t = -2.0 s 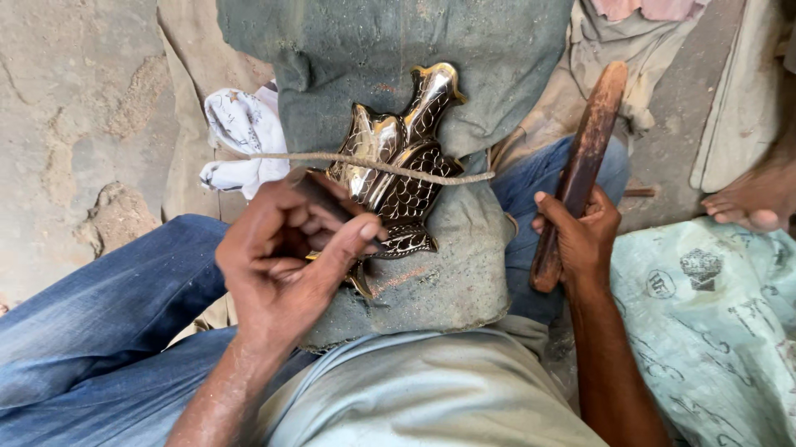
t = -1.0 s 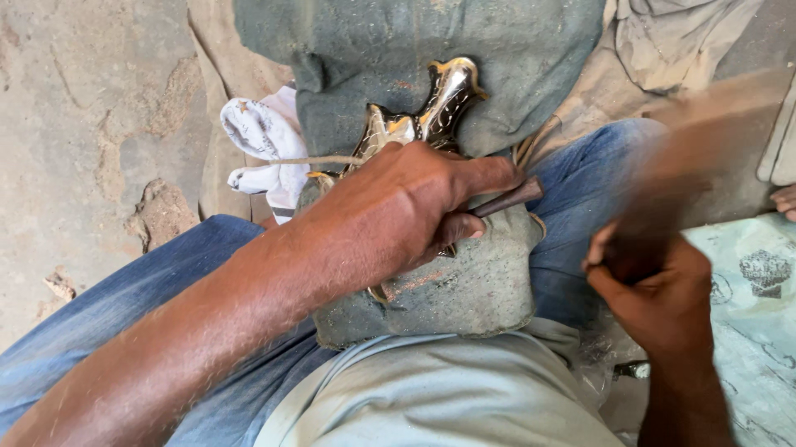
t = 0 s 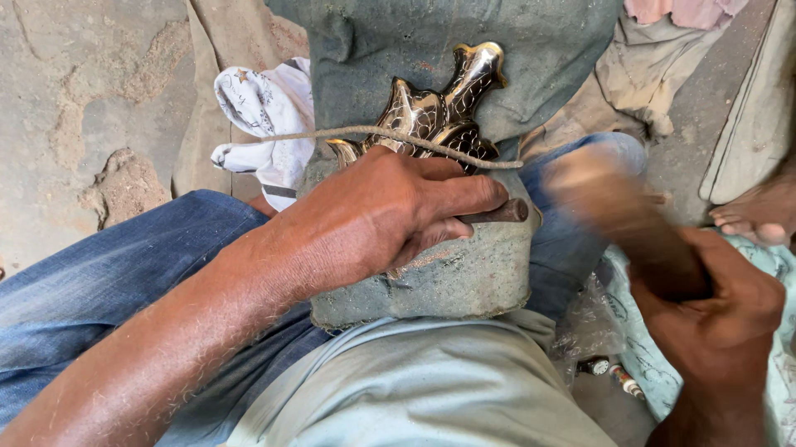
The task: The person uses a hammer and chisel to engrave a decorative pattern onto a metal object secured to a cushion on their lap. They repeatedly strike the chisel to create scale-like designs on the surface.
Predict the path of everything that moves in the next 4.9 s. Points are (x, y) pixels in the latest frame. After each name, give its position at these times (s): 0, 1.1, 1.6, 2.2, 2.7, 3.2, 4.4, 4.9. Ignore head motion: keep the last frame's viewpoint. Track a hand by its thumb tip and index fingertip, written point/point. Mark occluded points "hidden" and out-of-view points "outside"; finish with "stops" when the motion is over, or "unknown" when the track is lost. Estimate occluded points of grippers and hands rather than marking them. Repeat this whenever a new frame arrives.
dark metal chisel: (485, 214) (506, 237) (504, 231) (444, 194) (436, 199) (424, 190) (419, 223) (324, 140)
wooden stick mallet: (628, 223) (701, 320) (684, 286) (691, 210) (741, 176) (767, 167) (581, 174) (565, 291)
left hand: (469, 237)/(504, 202) (499, 240)/(543, 231) (477, 239)/(525, 221) (438, 225)/(443, 190) (428, 226)/(435, 185) (418, 227)/(426, 178) (421, 235)/(438, 204) (355, 150)/(332, 124)
right hand: (630, 274)/(654, 241) (574, 295)/(595, 286) (587, 279)/(619, 271) (595, 266)/(620, 244) (627, 216)/(653, 198) (639, 225)/(678, 198) (628, 222)/(654, 191) (539, 289)/(545, 264)

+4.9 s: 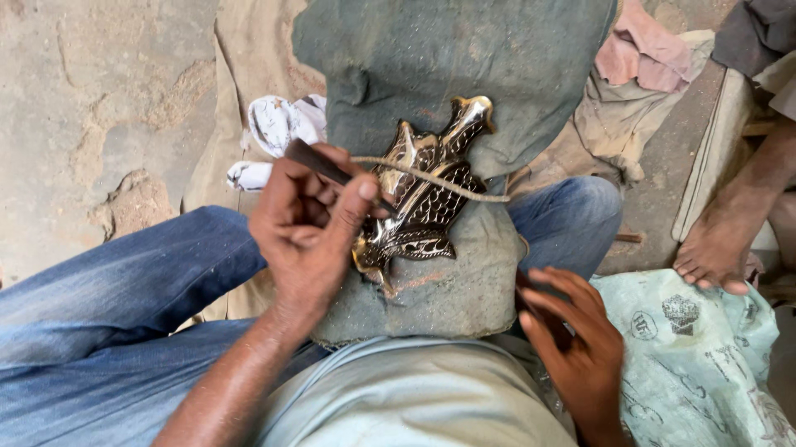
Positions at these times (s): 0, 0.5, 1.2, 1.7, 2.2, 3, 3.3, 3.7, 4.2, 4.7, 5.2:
dark metal chisel: (336, 174) (345, 173) (340, 174) (381, 174) (499, 199) (500, 221) (494, 218) (498, 224) (500, 230) (502, 238) (501, 243)
wooden stick mallet: (547, 320) hidden hidden hidden (556, 276) (598, 234) (689, 226) (609, 253) (671, 249) (615, 271) (627, 280)
left hand: (362, 184)/(344, 161) (370, 179)/(348, 161) (365, 181)/(347, 165) (402, 201)/(397, 178) (482, 233)/(515, 183) (486, 248)/(521, 202) (484, 247)/(494, 206) (487, 251)/(513, 205) (481, 256)/(517, 212) (484, 259)/(525, 223) (480, 265)/(529, 230)
right hand: (524, 318)/(529, 294) (553, 343)/(565, 330) (561, 313)/(577, 299) (470, 216)/(455, 193) (526, 292)/(542, 247) (605, 288)/(622, 253) (613, 286)/(634, 250) (615, 292)/(633, 252) (598, 292)/(619, 266) (589, 299)/(607, 296) (582, 302)/(598, 296)

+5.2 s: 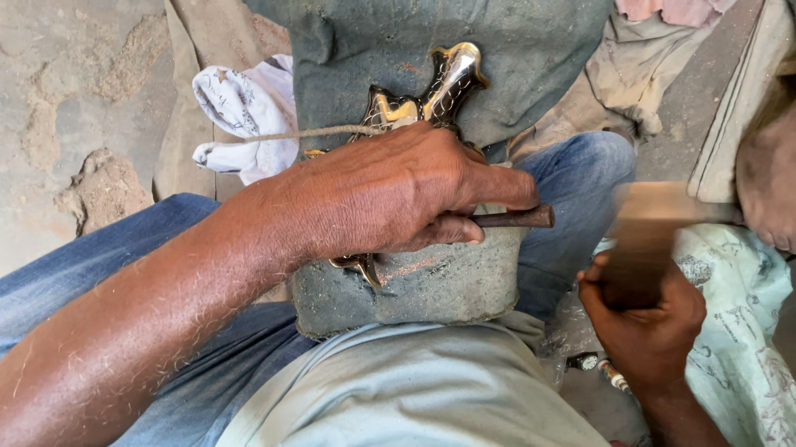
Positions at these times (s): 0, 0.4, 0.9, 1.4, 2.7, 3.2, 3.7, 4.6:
dark metal chisel: (500, 220) (500, 222) (504, 224) (505, 226) (473, 199) (469, 204) (475, 206) (482, 217)
wooden stick mallet: (641, 248) (632, 254) (701, 268) (613, 261) (616, 216) (593, 224) (663, 212) (695, 236)
left hand: (476, 245)/(532, 204) (484, 248)/(542, 208) (484, 245)/(540, 205) (486, 249)/(548, 211) (458, 226)/(475, 186) (463, 228)/(480, 180) (461, 236)/(485, 186) (468, 242)/(512, 197)
right hand: (589, 273)/(607, 267) (587, 281)/(605, 266) (582, 284)/(602, 275) (581, 284)/(602, 272) (605, 301)/(626, 259) (602, 293)/(630, 260) (591, 292)/(618, 276) (583, 303)/(609, 274)

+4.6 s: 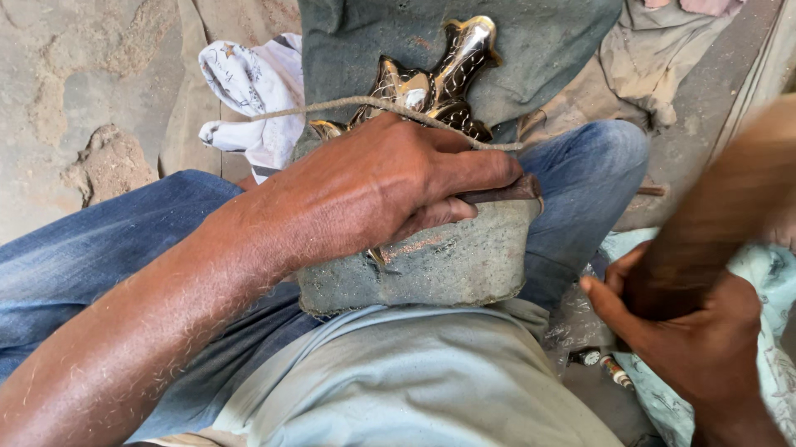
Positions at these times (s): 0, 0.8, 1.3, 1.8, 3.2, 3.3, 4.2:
dark metal chisel: (493, 194) (494, 200) (492, 204) (498, 205) (506, 168) (495, 167) (366, 178)
wooden stick mallet: (709, 223) (705, 267) (603, 255) (690, 250) (656, 192) (702, 199) (530, 147)
left hand: (477, 219)/(524, 173) (479, 224)/(530, 184) (477, 228)/(526, 184) (484, 232)/(545, 195) (488, 202)/(508, 163) (498, 194)/(528, 133) (405, 195)/(371, 173)
right hand: (590, 290)/(618, 262) (583, 296)/(608, 286) (576, 298)/(610, 284) (580, 291)/(611, 281) (611, 264)/(636, 243) (604, 255)/(627, 229) (730, 193)/(692, 123)

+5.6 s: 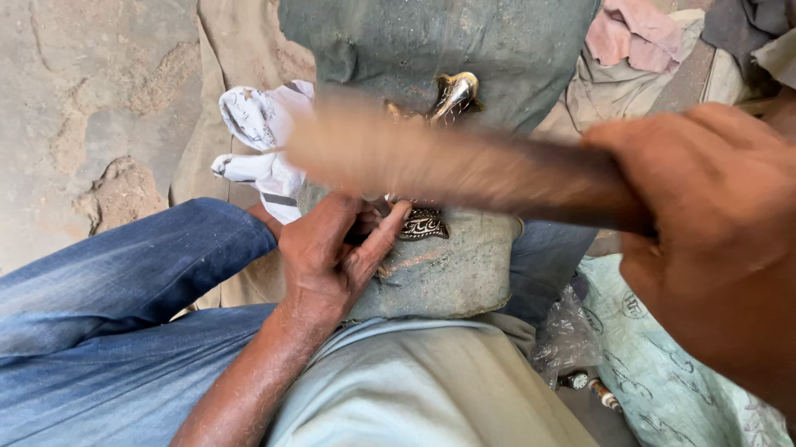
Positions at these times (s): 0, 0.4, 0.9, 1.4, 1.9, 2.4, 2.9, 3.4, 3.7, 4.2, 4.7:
dark metal chisel: (376, 201) (379, 196) (372, 218) (383, 211) (489, 186) (494, 203) (492, 197) (483, 200) (484, 211) (474, 198) (479, 207)
wooden stick mallet: (479, 171) (506, 116) (511, 184) (517, 163) (633, 187) (634, 226) (644, 235) (640, 225) (644, 259) (645, 256) (570, 222)
left hand: (402, 212)/(373, 209) (403, 215)/(375, 184) (406, 216)/(389, 198) (405, 213)/(389, 198) (474, 217)/(493, 169) (490, 229)/(531, 184) (484, 227)/(517, 173) (481, 230)/(512, 177) (469, 235)/(506, 198) (472, 226)/(475, 182) (464, 229)/(485, 190)
right hand: (625, 210)/(584, 143) (635, 199)/(605, 125) (642, 203)/(608, 144) (658, 194)/(624, 149) (545, 266)/(567, 238) (557, 280)/(573, 253) (575, 263)/(588, 236) (568, 269)/(587, 244) (569, 270)/(588, 250) (598, 249)/(639, 235) (583, 250)/(604, 225)

